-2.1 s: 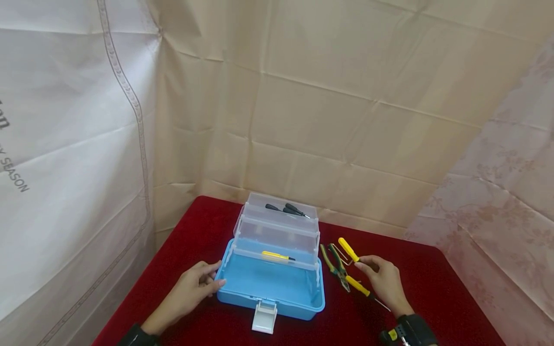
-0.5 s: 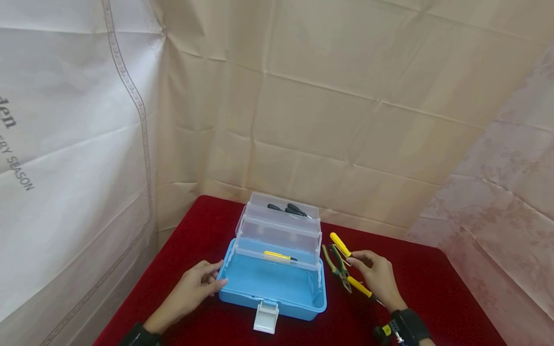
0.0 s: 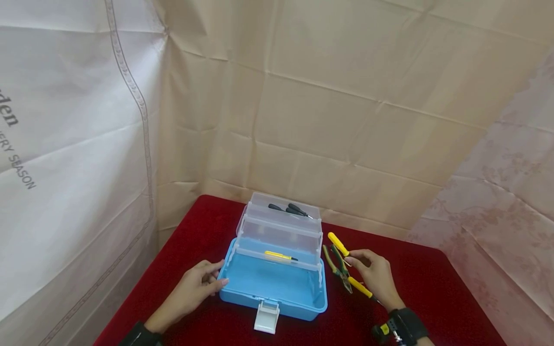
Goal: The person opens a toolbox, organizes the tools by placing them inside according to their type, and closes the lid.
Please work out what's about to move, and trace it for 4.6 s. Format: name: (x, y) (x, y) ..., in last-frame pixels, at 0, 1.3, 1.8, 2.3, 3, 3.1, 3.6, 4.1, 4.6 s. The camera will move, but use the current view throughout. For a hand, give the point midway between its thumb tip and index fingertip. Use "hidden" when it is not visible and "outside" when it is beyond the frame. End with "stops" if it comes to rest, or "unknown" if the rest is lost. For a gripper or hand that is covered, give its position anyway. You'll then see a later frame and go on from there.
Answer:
yellow-handled screwdriver with black collar: (346, 253) (339, 251) (337, 250) (333, 249) (328, 247) (327, 246) (320, 243) (313, 243) (306, 245)
right hand: (348, 256) (341, 254) (340, 253) (336, 252) (331, 250) (329, 250) (323, 246) (316, 245) (309, 248)

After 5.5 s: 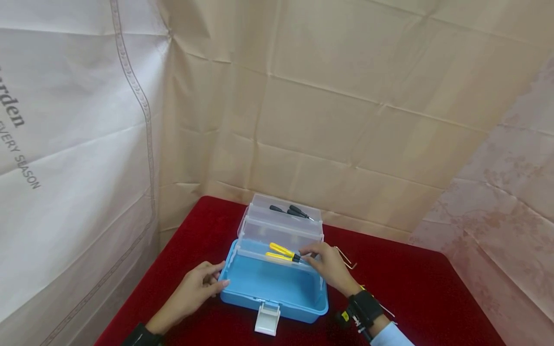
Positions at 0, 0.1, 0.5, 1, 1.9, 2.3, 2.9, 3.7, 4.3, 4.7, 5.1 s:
yellow-handled screwdriver with black collar: (365, 291) (366, 292) (370, 295) (374, 298) (372, 286) (370, 283) (366, 278) (361, 271) (359, 269) (356, 265) (353, 263)
right hand: (303, 255) (308, 253) (351, 278) (370, 301) (372, 290) (370, 286) (367, 280) (361, 273) (359, 269) (357, 266) (354, 264)

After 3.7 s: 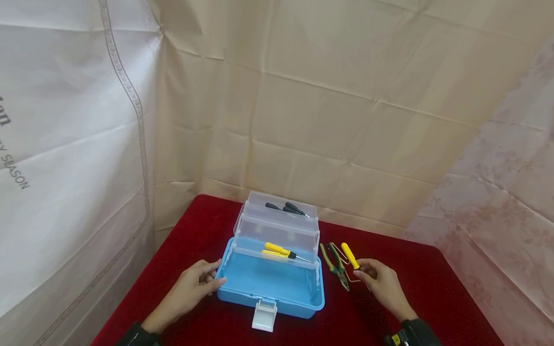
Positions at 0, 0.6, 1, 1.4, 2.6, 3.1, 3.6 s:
yellow-handled screwdriver with black collar: (357, 266) (354, 264) (351, 261) (349, 259) (344, 256) (340, 254) hidden
right hand: (357, 268) (355, 265) (352, 262) (349, 259) (345, 257) (342, 255) unknown

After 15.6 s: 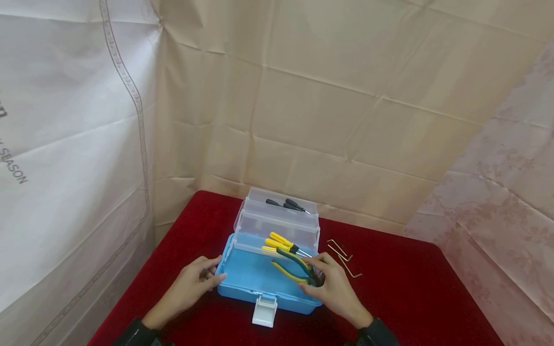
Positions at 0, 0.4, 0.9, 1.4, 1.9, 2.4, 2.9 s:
green and yellow pliers: (302, 272) (297, 274) (292, 278) (287, 279) (283, 279) (280, 280) hidden
right hand: (300, 273) (295, 275) (290, 279) (285, 283) (284, 283) (280, 285) unknown

